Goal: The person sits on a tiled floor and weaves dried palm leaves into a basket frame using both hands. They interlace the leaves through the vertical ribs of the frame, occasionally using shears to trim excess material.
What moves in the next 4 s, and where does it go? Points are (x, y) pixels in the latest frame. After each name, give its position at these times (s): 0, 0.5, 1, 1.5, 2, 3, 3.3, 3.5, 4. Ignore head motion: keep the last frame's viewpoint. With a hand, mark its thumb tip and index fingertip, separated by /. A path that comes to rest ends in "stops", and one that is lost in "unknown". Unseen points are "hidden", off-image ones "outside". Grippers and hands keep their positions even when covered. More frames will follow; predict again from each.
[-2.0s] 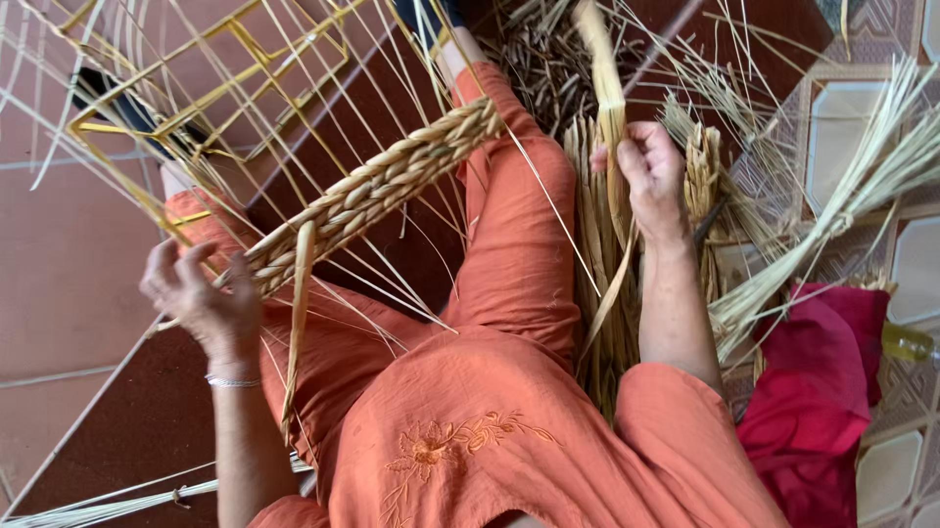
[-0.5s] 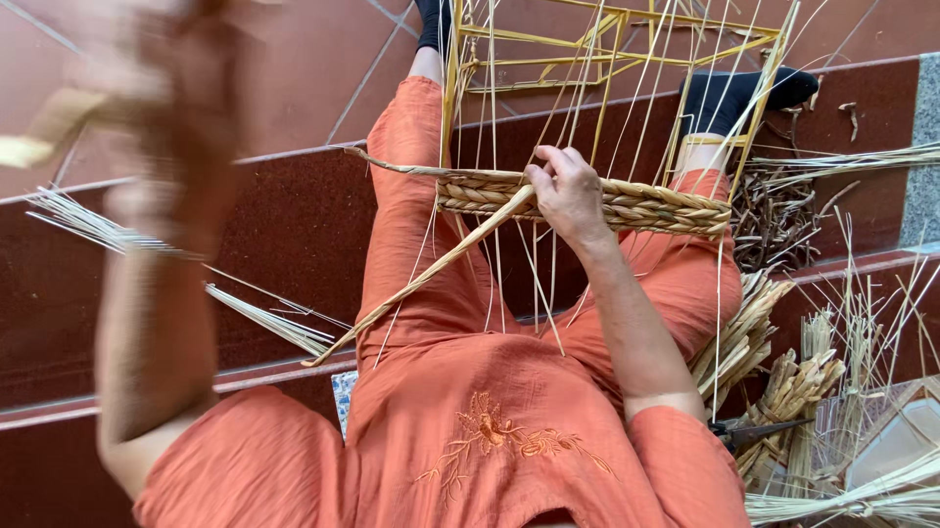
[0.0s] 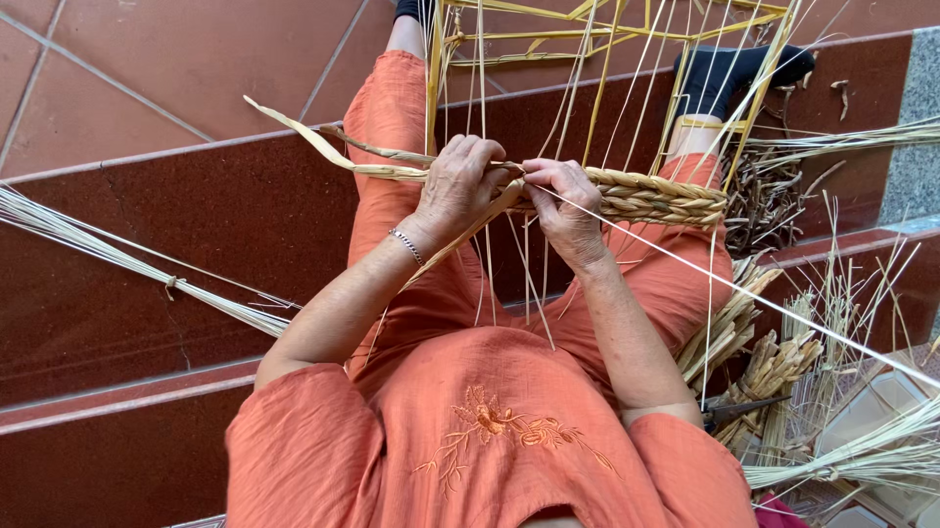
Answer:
long pale dried leaf strip: (360, 167) (378, 168) (348, 169) (348, 169) (348, 169) (312, 193) (302, 118) (346, 130) (445, 64)
left hand: (507, 179)/(496, 164) (518, 190)/(505, 171) (423, 165)/(427, 158) (497, 138)/(478, 136) (490, 178)/(492, 163) (429, 200)/(417, 202) (433, 138)/(426, 139) (455, 170)/(458, 157) (455, 99)/(459, 100)
right hand: (525, 182)/(529, 177) (521, 156)/(528, 149) (504, 170)/(497, 155) (518, 168)/(506, 158) (499, 164)/(495, 158) (485, 156)/(476, 149) (487, 170)/(477, 158) (491, 164)/(483, 156) (494, 155)/(487, 147)

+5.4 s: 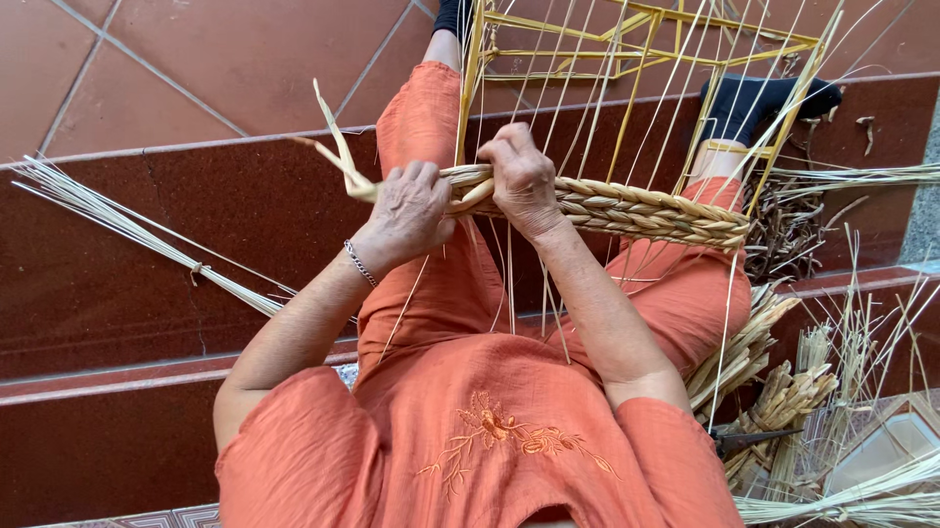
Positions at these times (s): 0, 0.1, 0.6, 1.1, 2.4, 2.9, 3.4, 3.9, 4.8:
long pale dried leaf strip: (360, 188) (354, 194) (358, 146) (364, 166) (366, 175) (346, 170) (352, 161) (378, 184) (488, 62)
left hand: (454, 222)/(440, 196) (443, 212)/(434, 196) (431, 183)/(386, 139) (480, 171)/(474, 161) (486, 142)/(480, 140) (480, 186)/(481, 152) (447, 172)/(434, 172) (425, 194)/(406, 186) (454, 148)/(435, 126)
right hand: (492, 155)/(487, 144) (485, 162)/(478, 154) (482, 176)/(479, 168) (492, 160)/(489, 153) (498, 164)/(491, 156) (482, 168)/(480, 161) (487, 153)/(488, 155) (472, 168)/(467, 152) (494, 152)/(507, 110)

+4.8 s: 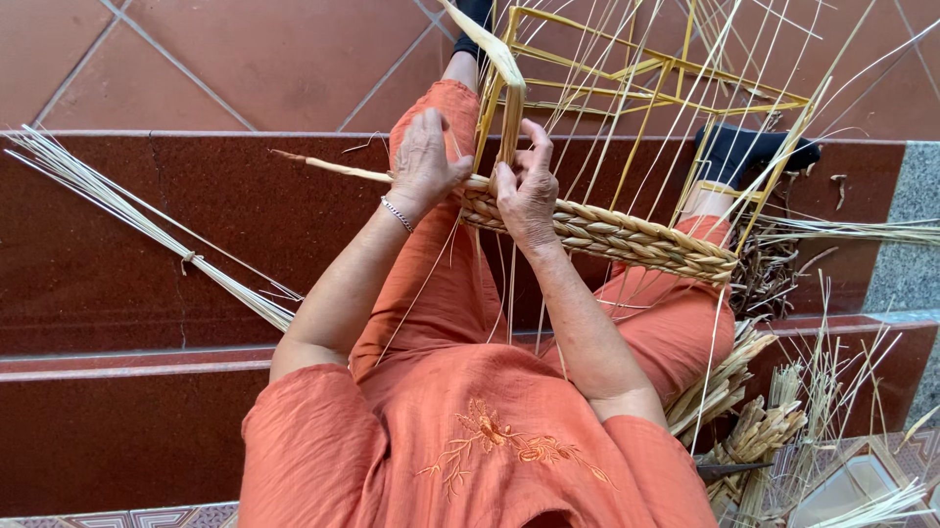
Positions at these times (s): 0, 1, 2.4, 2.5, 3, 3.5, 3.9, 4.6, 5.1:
long pale dried leaf strip: (511, 81) (509, 134) (376, 68) (381, 64) (377, 71) (584, 211) (658, 175) (574, 245) (499, 173)
left hand: (464, 158)/(447, 136) (437, 121)/(440, 110) (304, 31)/(336, 36) (311, 20)/(344, 29) (335, 34)/(351, 35) (606, 231)/(638, 212) (496, 165)/(497, 155) (494, 164)/(499, 153) (448, 201)/(455, 210)
right hand: (504, 166)/(522, 127) (490, 171)/(488, 152) (478, 183)/(475, 169) (476, 184)/(472, 170) (472, 192)/(462, 181) (485, 205)/(483, 198) (501, 177)/(498, 181) (504, 198)/(487, 204) (501, 177)/(508, 151)

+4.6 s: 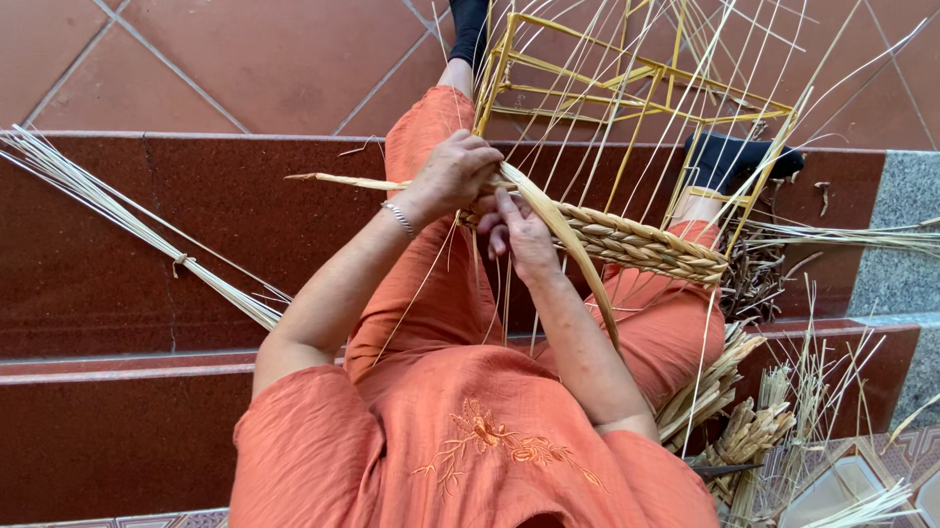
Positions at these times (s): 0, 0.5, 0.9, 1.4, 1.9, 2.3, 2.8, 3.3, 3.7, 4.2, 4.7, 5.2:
long pale dried leaf strip: (570, 242) (498, 170) (495, 173) (500, 171) (490, 174) (474, 207) (519, 234) (516, 255) (527, 265) (519, 244) (690, 155) (651, 203)
left hand: (492, 163)/(497, 152) (446, 200)/(453, 209) (466, 176)/(467, 173) (480, 166)/(472, 152) (449, 161)/(451, 170) (469, 147)/(467, 144) (483, 147)/(494, 165) (481, 157)/(476, 142) (482, 158)/(476, 136) (493, 156)/(487, 151) (491, 190)/(488, 171) (497, 143)/(500, 148)
right hand: (501, 197)/(485, 203) (499, 175)/(505, 150) (504, 187)/(514, 179) (508, 182)/(515, 180) (502, 178)/(507, 179) (474, 206)/(478, 210) (493, 140)/(498, 152) (500, 157)/(492, 158) (591, 185)/(580, 179) (526, 258)/(532, 242) (580, 126)/(592, 130) (581, 190)/(589, 191)

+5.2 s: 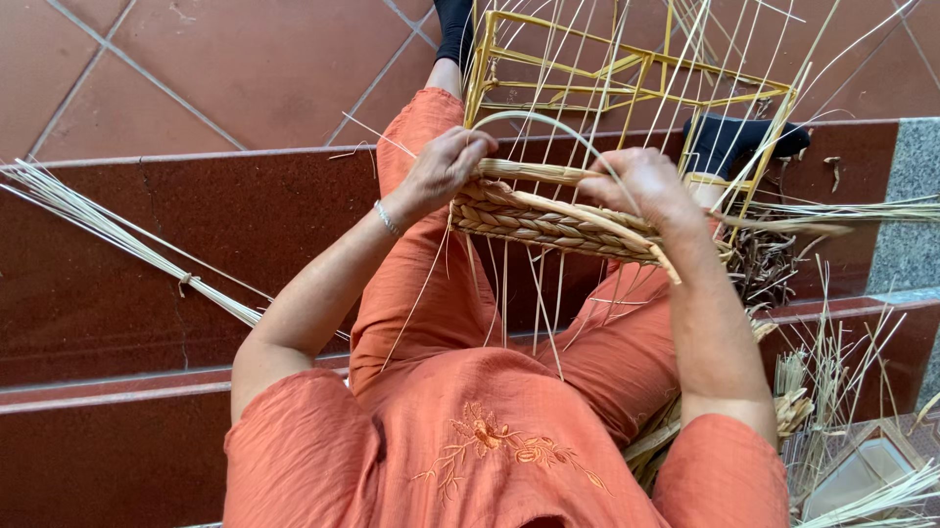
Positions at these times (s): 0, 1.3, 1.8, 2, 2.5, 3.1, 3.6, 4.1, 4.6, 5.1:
long pale dried leaf strip: (646, 191) (549, 213) (565, 245) (569, 248) (538, 214) (517, 215) (664, 266) (695, 192) (650, 224) (633, 283)
left hand: (484, 147)/(488, 151) (492, 163)/(503, 162) (510, 190)/(495, 179) (504, 196)/(488, 188) (488, 177)/(483, 167) (492, 164)/(488, 132) (496, 160)/(500, 162) (521, 206)/(494, 187) (492, 188)/(494, 180) (496, 158)/(503, 124)
right hand: (573, 185)/(583, 185) (552, 174)/(558, 172) (545, 149)/(567, 146) (547, 156)/(571, 160) (527, 185)/(533, 166) (517, 186)/(526, 189) (554, 204)/(566, 201) (575, 177)/(583, 182) (519, 178)/(542, 178) (530, 207)/(544, 183)

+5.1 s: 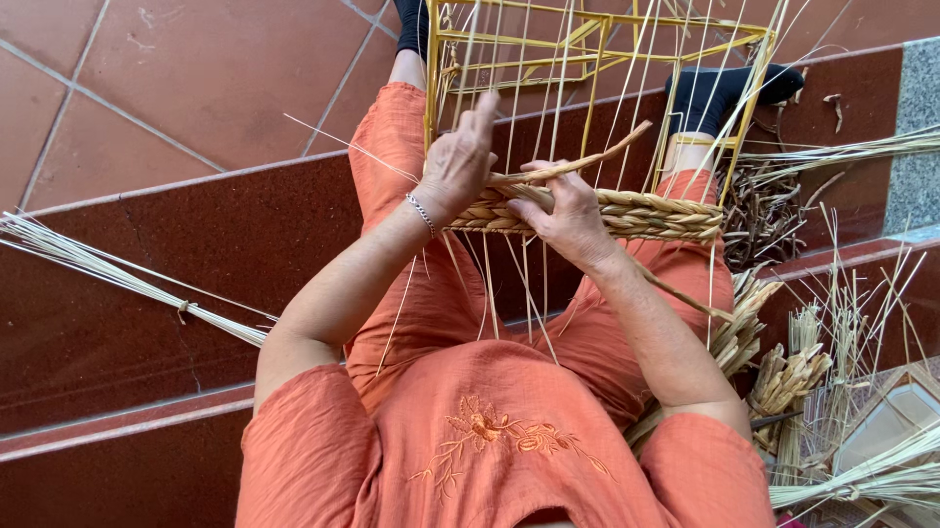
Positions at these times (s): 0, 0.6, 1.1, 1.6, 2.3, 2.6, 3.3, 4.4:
yellow wire basket frame with woven band: (582, 154) (574, 151) (576, 152) (474, 118) (278, 136) (284, 144) (594, 151) (595, 154)
long pale dried leaf strip: (632, 267) (542, 215) (546, 221) (495, 211) (407, 241) (407, 241) (563, 221) (620, 214)
long tan dried leaf strip: hidden hidden hidden hidden (577, 214) (601, 212) (682, 236) (711, 211)
left hand: (481, 154)/(484, 118) (494, 159)/(485, 141) (506, 182)/(502, 170) (405, 154)/(397, 133) (143, 261)/(180, 272) (188, 270)/(206, 275) (515, 158)/(510, 144) (513, 164)/(507, 160)
right hand: (516, 200)/(527, 174) (517, 173)/(514, 156) (532, 176)/(556, 170) (496, 171)/(514, 163) (569, 145)/(581, 144) (609, 147)/(606, 149) (579, 175)/(589, 179) (534, 187)/(552, 176)

